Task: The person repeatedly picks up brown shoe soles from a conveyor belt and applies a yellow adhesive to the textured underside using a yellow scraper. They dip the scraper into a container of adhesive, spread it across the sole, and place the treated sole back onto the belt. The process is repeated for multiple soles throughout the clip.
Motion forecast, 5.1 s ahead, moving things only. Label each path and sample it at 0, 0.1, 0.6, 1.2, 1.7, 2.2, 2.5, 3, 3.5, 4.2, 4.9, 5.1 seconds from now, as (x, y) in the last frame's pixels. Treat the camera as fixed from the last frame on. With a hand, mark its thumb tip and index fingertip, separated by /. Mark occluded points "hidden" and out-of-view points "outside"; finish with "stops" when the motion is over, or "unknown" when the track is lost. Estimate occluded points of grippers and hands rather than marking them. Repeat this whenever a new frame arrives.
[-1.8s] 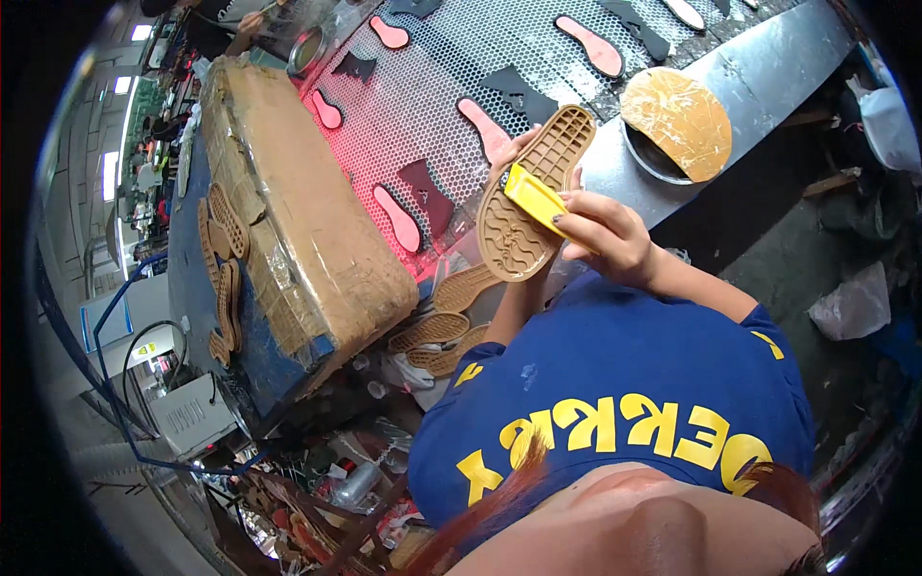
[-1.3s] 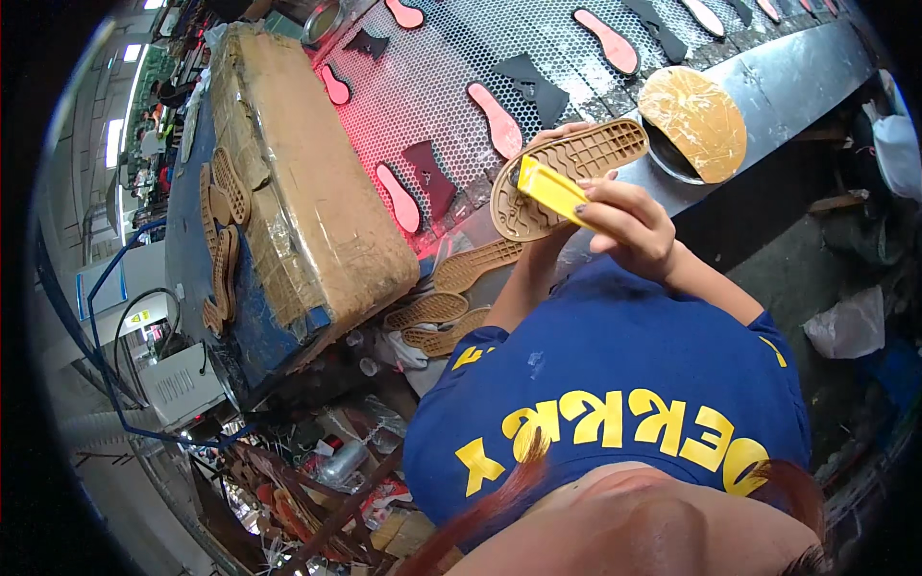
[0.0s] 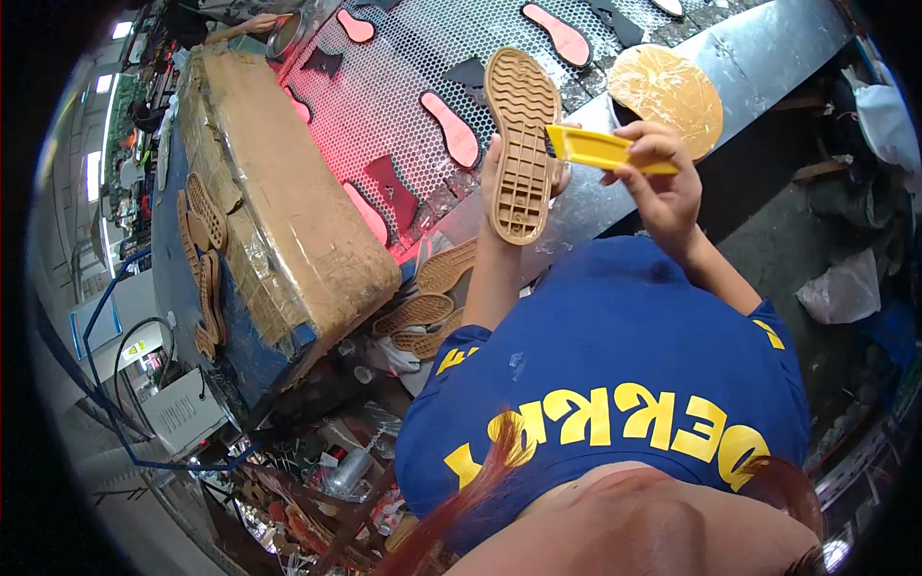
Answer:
yellow adhesive brush: (605, 150) (591, 163) (571, 191) (563, 194) (547, 168) (566, 112) (543, 153) (599, 109) (665, 114) (636, 128) hidden hidden
brown shoe sole: (521, 145) (528, 145) (535, 149) (529, 151) (532, 155) (529, 163) (522, 163) (518, 166) (369, 79) stops
brown shoe sole: (448, 265) (448, 265) (448, 265) (448, 265) (448, 265) (448, 265) (448, 265) (448, 265) (448, 265) (448, 274) (488, 213) (483, 207)
left hand: (485, 129)/(551, 117) (491, 129)/(557, 116) (502, 131)/(561, 114) (496, 138)/(561, 124) (497, 153)/(549, 143) (499, 158)/(552, 147) (497, 155)/(544, 131) (494, 162)/(537, 131) (455, 127)/(467, 121) (479, 218)/(473, 243) (489, 206)/(517, 200) (489, 209)/(518, 201)
right hand: (621, 173)/(632, 149) (602, 190)/(621, 167) (587, 220)/(603, 192) (586, 214)/(599, 197) (583, 176)/(573, 168) (594, 129)/(582, 112) (576, 157)/(562, 143) (619, 115)/(615, 105) (684, 114)/(680, 103) (640, 115)/(635, 109) (640, 139)/(628, 132) (640, 146)/(629, 138)

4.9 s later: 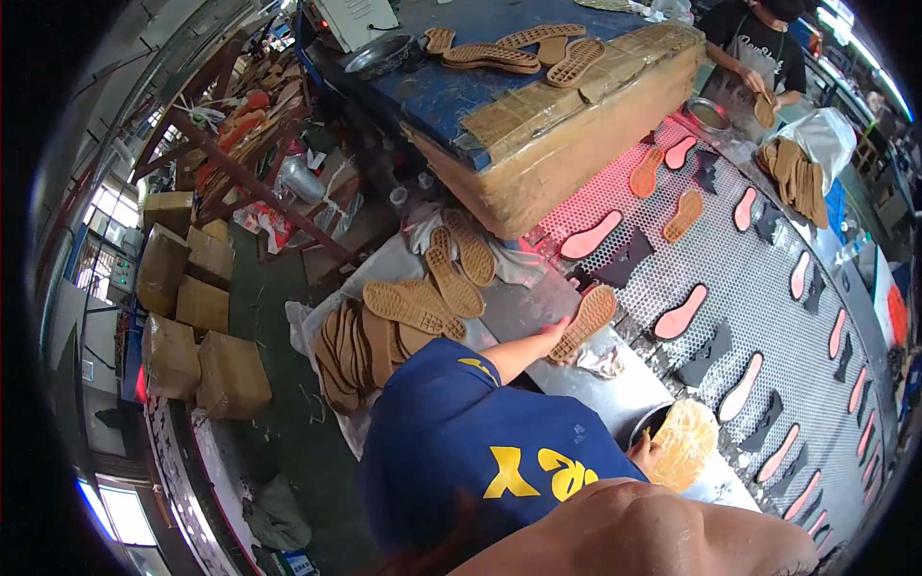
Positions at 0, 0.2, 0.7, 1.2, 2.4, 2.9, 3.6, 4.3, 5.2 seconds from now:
brown shoe sole: (583, 323) (586, 321) (591, 321) (584, 325) (569, 310) (575, 312) stops
left hand: (570, 319)/(577, 344) (566, 319)/(575, 344) (564, 329)/(570, 352) (554, 332)/(557, 351) (553, 320)/(564, 344) (558, 320)/(566, 343) stops
right hand: (641, 443)/(647, 432) (635, 444)/(641, 434) (639, 444)/(645, 435) (644, 439)/(651, 431) (646, 452)/(653, 444) (651, 463)/(659, 454) (659, 468)/(664, 460) (659, 460)/(668, 453) (660, 453)/(667, 446)

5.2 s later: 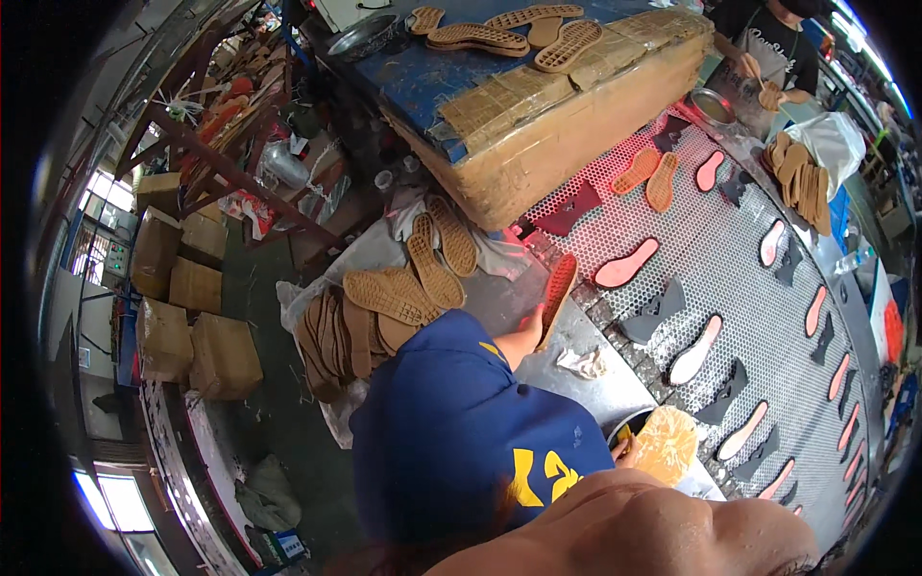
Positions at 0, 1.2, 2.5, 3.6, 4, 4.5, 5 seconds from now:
yellow adhesive brush: (624, 436) hidden (664, 442) (653, 441) (653, 442) (588, 444) (587, 443)
brown shoe sole: (556, 300) (541, 302) (611, 392) (622, 424) (621, 428) (618, 406) (614, 404)
left hand: (540, 302)/(548, 327) (531, 300)/(542, 320) (594, 377)/(615, 402) (598, 393)/(613, 431) (601, 378)/(622, 433) (598, 363)/(627, 408) (598, 360)/(627, 406)
right hand: (627, 440)/(634, 434) (622, 425)/(628, 421) (672, 471)/(675, 457) (637, 459)/(657, 452) (640, 458)/(658, 454) (568, 462)/(592, 453) (569, 461)/(592, 451)

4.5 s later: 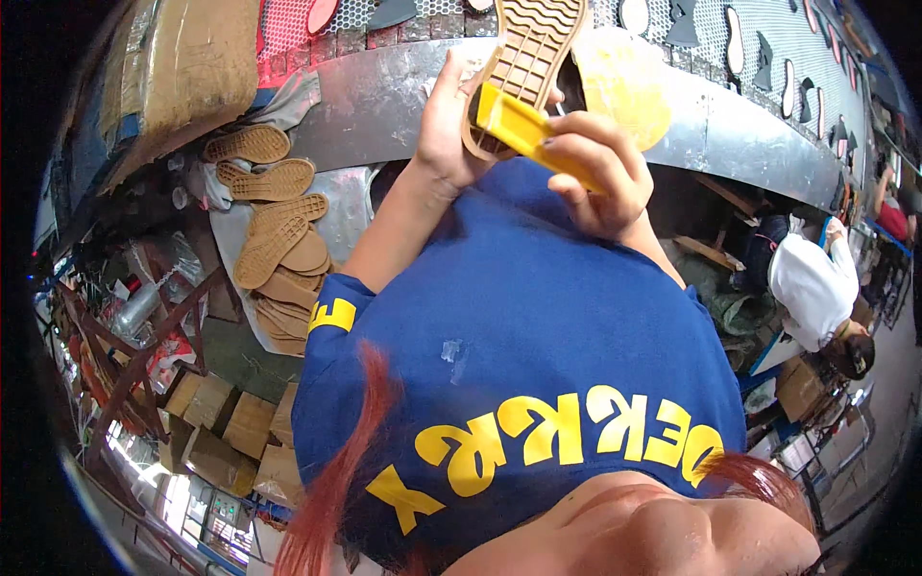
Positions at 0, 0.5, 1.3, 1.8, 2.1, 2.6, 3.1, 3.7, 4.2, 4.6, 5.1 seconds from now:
yellow adhesive brush: (533, 135) (530, 137) (542, 169) (622, 104) (572, 93) (576, 104) (608, 77) (603, 59) (592, 77) (621, 65) (566, 68)
brown shoe sole: (524, 65) (518, 68) (555, 100) (405, 66) (353, 101) (307, 132) (317, 137) (380, 115) (402, 111) (385, 105) (400, 104)
left hand: (443, 51)/(538, 57) (440, 49)/(534, 54) (466, 54)/(564, 80) (421, 82)/(427, 26) (459, 80)/(410, 29) (376, 123)/(285, 63) (365, 151)/(221, 120) (417, 175)/(320, 44) (399, 170)/(378, 35) (425, 155)/(403, 39) (449, 127)/(423, 24)
right hand: (537, 183)/(553, 141) (535, 180)/(550, 140) (631, 179)/(613, 172) (624, 106)/(626, 97) (574, 110)/(571, 99) (578, 111)/(577, 104) (642, 96)/(620, 77) (659, 126)/(625, 64) (619, 142)/(605, 84) (660, 117)/(631, 67) (579, 133)/(577, 74)

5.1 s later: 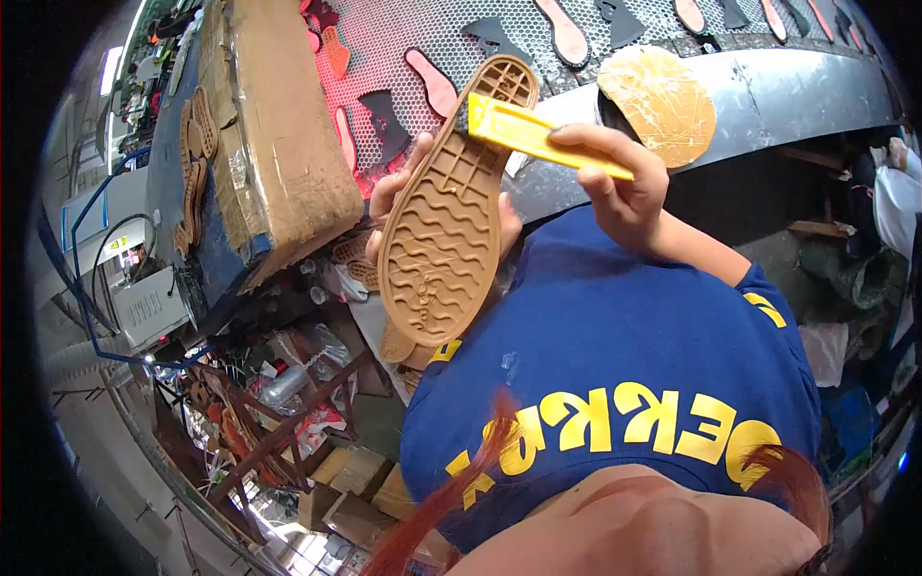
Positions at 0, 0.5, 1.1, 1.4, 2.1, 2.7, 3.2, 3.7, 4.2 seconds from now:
yellow adhesive brush: (542, 137) (514, 165) (487, 223) (480, 231) (507, 205) (490, 78) (494, 174) (506, 144) (666, 108)
brown shoe sole: (454, 203) (469, 190) (477, 175) (491, 166) (509, 164) (466, 151) (478, 151) (489, 144) (475, 111)
left hand: (497, 206)/(442, 148) (389, 208)/(414, 155) (408, 171)/(441, 125) (423, 160)/(461, 121) (511, 174)/(488, 110) (406, 113)/(491, 82) (424, 108)/(501, 86) (440, 108)/(509, 82) (429, 96)/(456, 75)
right hand: (569, 180)/(556, 135) (531, 237)/(529, 167) (538, 308)/(503, 219) (519, 304)/(499, 235) (559, 270)/(538, 209) (527, 98)/(504, 83) (525, 174)/(500, 161) (525, 144)/(508, 131) (681, 109)/(674, 96)

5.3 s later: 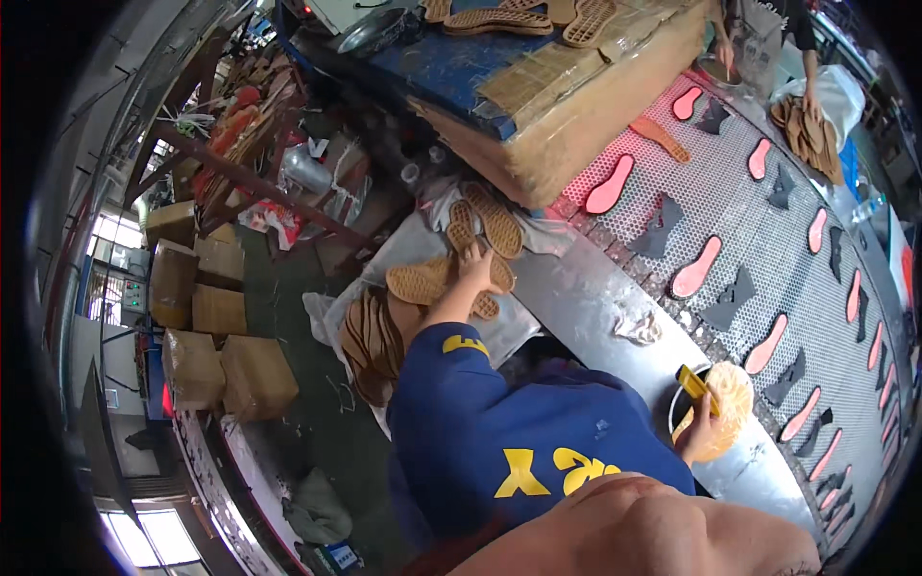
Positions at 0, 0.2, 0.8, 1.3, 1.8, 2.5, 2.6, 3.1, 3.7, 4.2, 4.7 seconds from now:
yellow adhesive brush: (696, 387) (698, 399) (687, 396) (684, 397) (758, 389) (746, 372) (741, 373) (718, 385) (682, 402) (675, 402) (744, 397)
brown shoe sole: (481, 255) (474, 247) (612, 280) (671, 293) (716, 359) (728, 386) (728, 385) (728, 386) (728, 376) (722, 377) (729, 388)
left hand: (499, 294)/(489, 245) (486, 264)/(488, 254) (587, 303)/(579, 299) (626, 282)/(643, 298) (657, 309)/(684, 349) (665, 331)/(691, 381) (664, 329)/(691, 378) (668, 319)/(697, 370) (681, 314)/(705, 356) (676, 305)/(701, 355) (682, 321)/(702, 369)
right hand: (710, 396)/(711, 385) (710, 409)/(712, 399) (678, 400)/(682, 392) (690, 401)/(692, 395) (763, 411)/(763, 394) (738, 387)/(750, 381) (733, 389)/(746, 381) (714, 407)/(722, 396) (665, 422)/(684, 413) (668, 430)/(682, 416) (760, 428)/(761, 413)

